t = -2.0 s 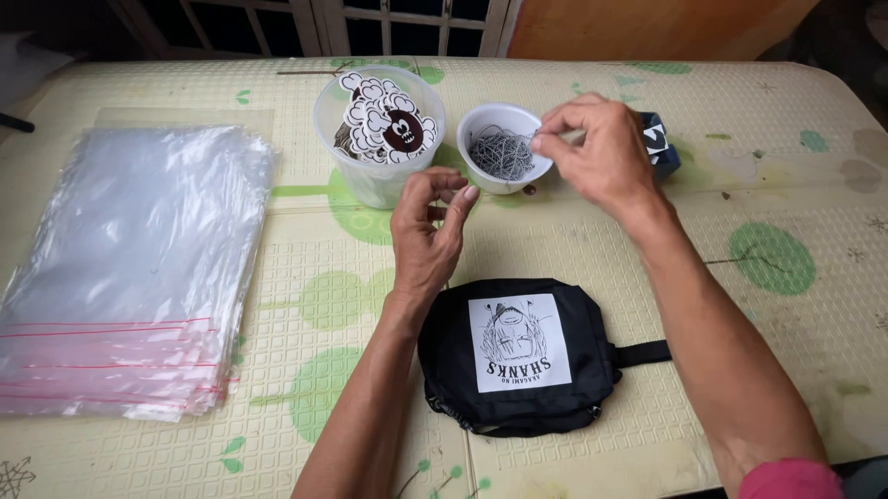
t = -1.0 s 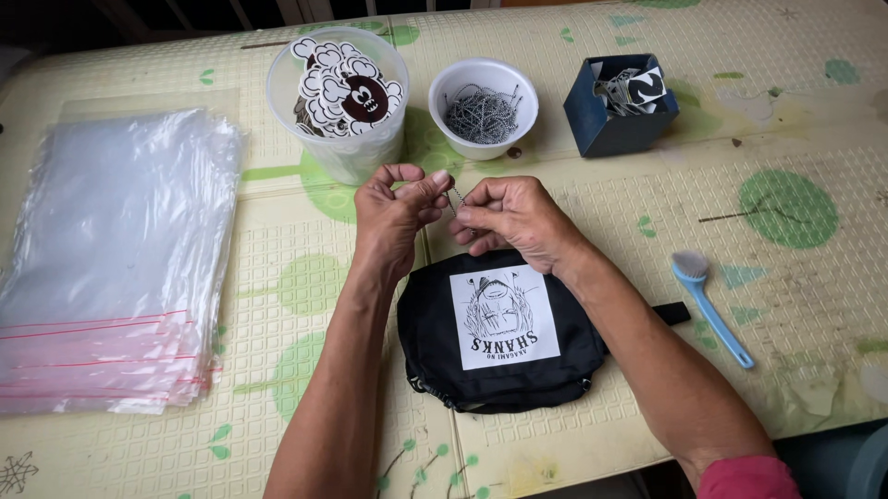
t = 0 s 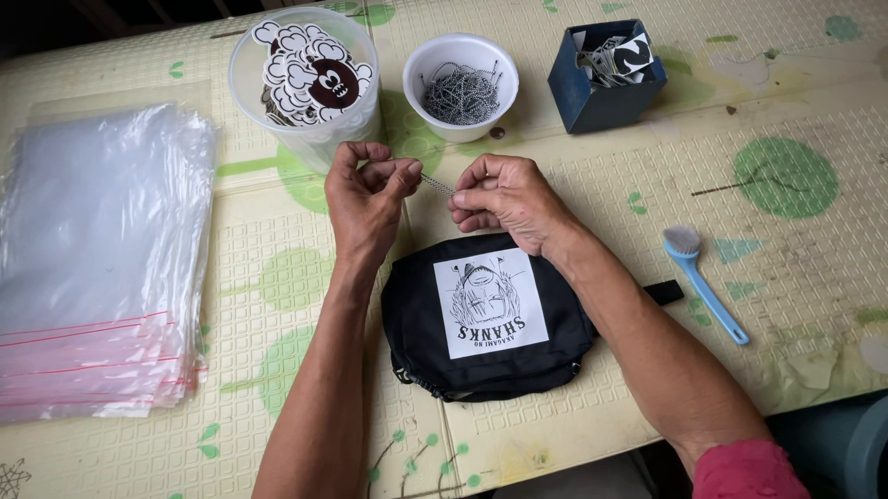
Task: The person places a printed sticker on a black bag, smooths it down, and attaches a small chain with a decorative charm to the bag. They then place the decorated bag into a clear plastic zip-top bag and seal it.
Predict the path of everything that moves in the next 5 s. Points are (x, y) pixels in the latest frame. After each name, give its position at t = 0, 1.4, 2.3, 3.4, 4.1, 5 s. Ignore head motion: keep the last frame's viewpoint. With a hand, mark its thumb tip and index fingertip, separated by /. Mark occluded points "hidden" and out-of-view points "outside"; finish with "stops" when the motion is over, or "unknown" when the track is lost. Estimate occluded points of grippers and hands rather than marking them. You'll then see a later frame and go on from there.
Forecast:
thin grey tag string: (437, 184) (434, 187) (444, 187) (487, 196) (606, 371) (579, 374)
left hand: (416, 160)/(387, 153) (410, 174)/(390, 143) (441, 184)/(420, 156) (483, 189)/(464, 171) (562, 376)/(553, 345) (561, 372)/(576, 368)
right hand: (453, 200)/(453, 189) (459, 198)/(463, 182) (452, 181)/(446, 188) (497, 197)/(490, 198) (606, 371)/(610, 377) (583, 370)/(586, 373)

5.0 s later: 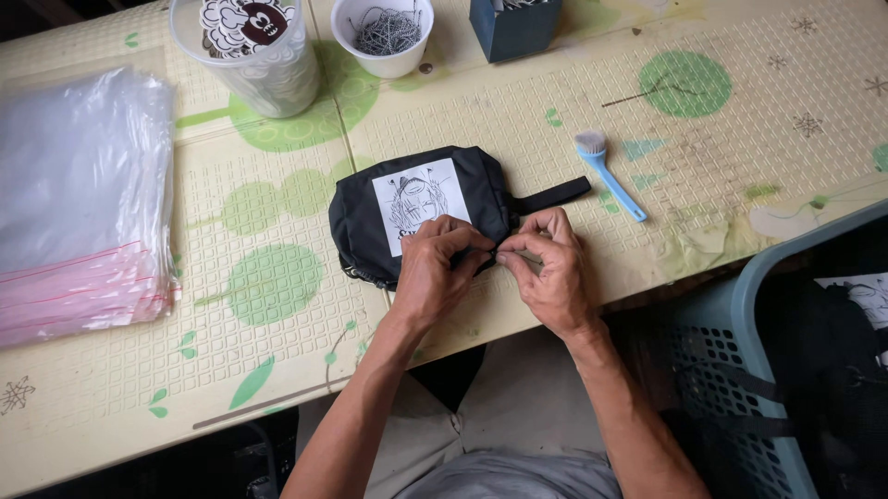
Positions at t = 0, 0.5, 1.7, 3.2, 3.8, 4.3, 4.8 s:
thin grey tag string: (497, 255) (497, 250) hidden hidden hidden (489, 245) (484, 238)
left hand: (482, 256)/(493, 248) (486, 254)/(486, 251) (486, 246)/(475, 249) (479, 243)/(475, 249) (477, 237)/(473, 247) (481, 241)/(468, 227) (474, 241)/(464, 229)
right hand: (500, 252)/(502, 252) (498, 251)/(499, 249) (502, 251)/(503, 250) (491, 248)/(491, 237) (490, 243)/(488, 245) stops

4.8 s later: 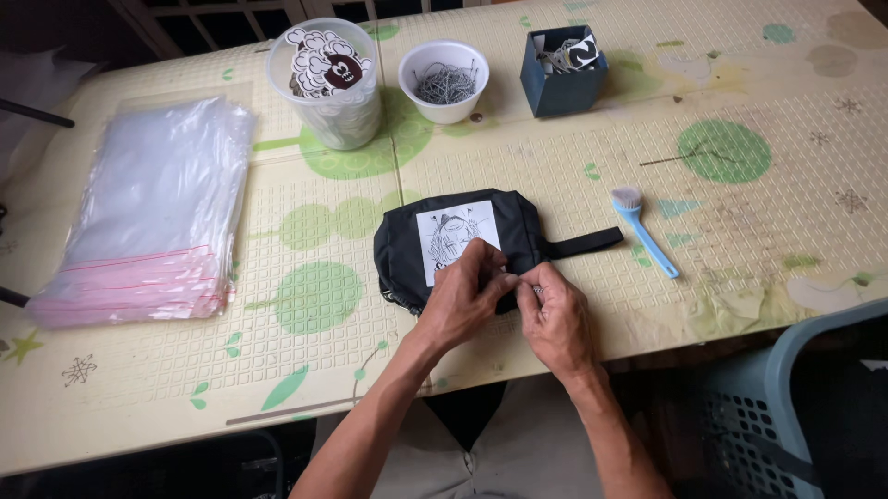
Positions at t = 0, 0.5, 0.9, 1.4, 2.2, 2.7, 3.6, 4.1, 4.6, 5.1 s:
skull-shaped paper tag: (336, 71) (336, 71) (328, 68) (394, 149) (506, 270) (516, 272) (518, 285) (517, 292) (521, 298) (526, 301)
left hand: (510, 280)/(501, 268) (328, 68)/(318, 71) (329, 70)/(307, 57) (367, 116)/(371, 128) (503, 281)/(508, 280) (510, 282)/(519, 276) (519, 303)/(524, 279) (519, 278)/(519, 263) (521, 274)/(522, 280) (523, 278)/(524, 282)

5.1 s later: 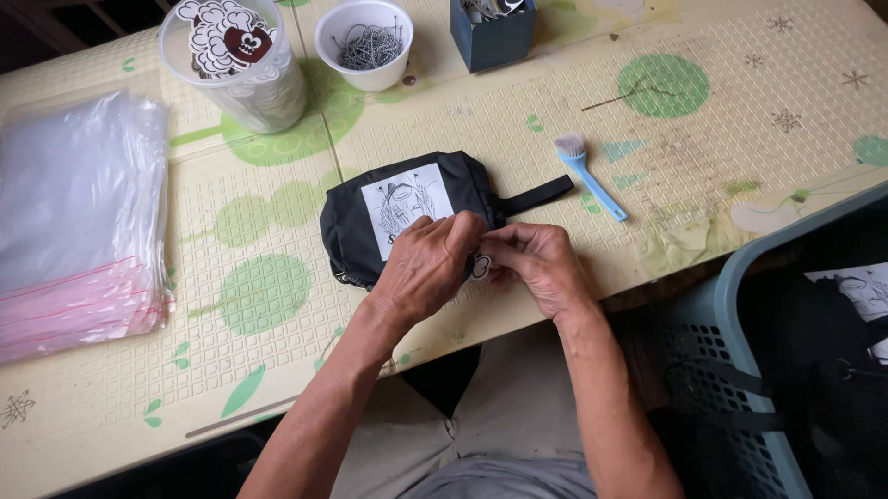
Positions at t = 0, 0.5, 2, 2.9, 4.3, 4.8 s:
skull-shaped paper tag: (473, 263) (459, 261) (458, 254) stops
left hand: (468, 240)/(468, 245) (463, 251)/(436, 214) (481, 283)/(476, 254) (467, 256)/(467, 254) stops
right hand: (482, 246)/(482, 241) (478, 248)/(477, 246) (481, 252)/(478, 255) (499, 256)/(480, 253) (491, 255)/(490, 251) (491, 250)/(485, 242)

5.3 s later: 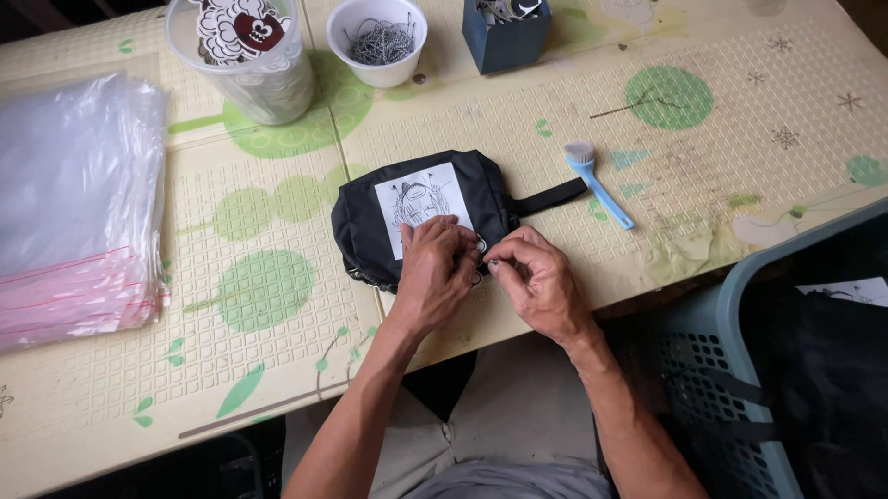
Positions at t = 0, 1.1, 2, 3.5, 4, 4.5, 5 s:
right hand: (495, 258)/(486, 259) (488, 252)/(479, 250) (498, 257)/(504, 248) (496, 244)/(481, 225) (515, 260)/(517, 269) (535, 238)/(524, 260) (496, 255)/(486, 259)

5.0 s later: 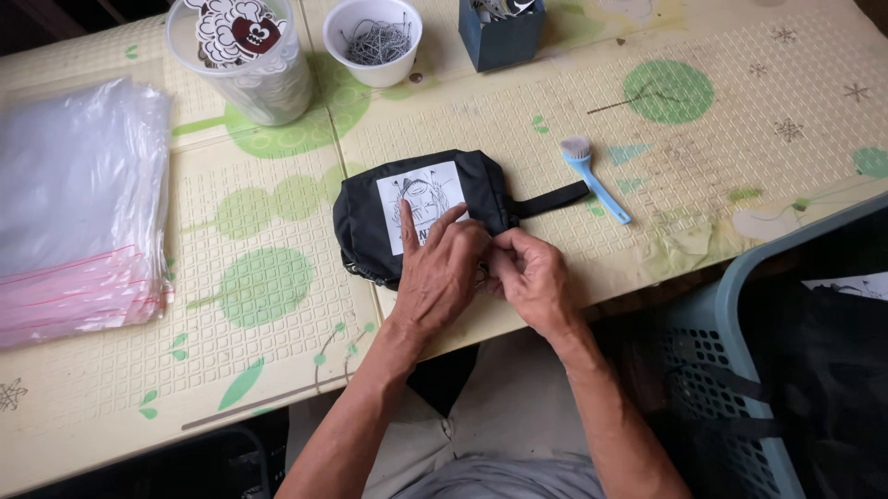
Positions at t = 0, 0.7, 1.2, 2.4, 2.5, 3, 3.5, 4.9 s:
skull-shaped paper tag: (480, 253) (485, 240) (482, 238) (485, 239) (484, 240) (483, 239) (484, 238) (465, 238)
right hand: (491, 252)/(482, 256) (503, 244)/(496, 252) (518, 250)/(515, 239) (489, 267)/(487, 270) (496, 263)/(496, 266) (501, 255)/(508, 251) (500, 256)/(495, 255) (498, 248)/(491, 259)

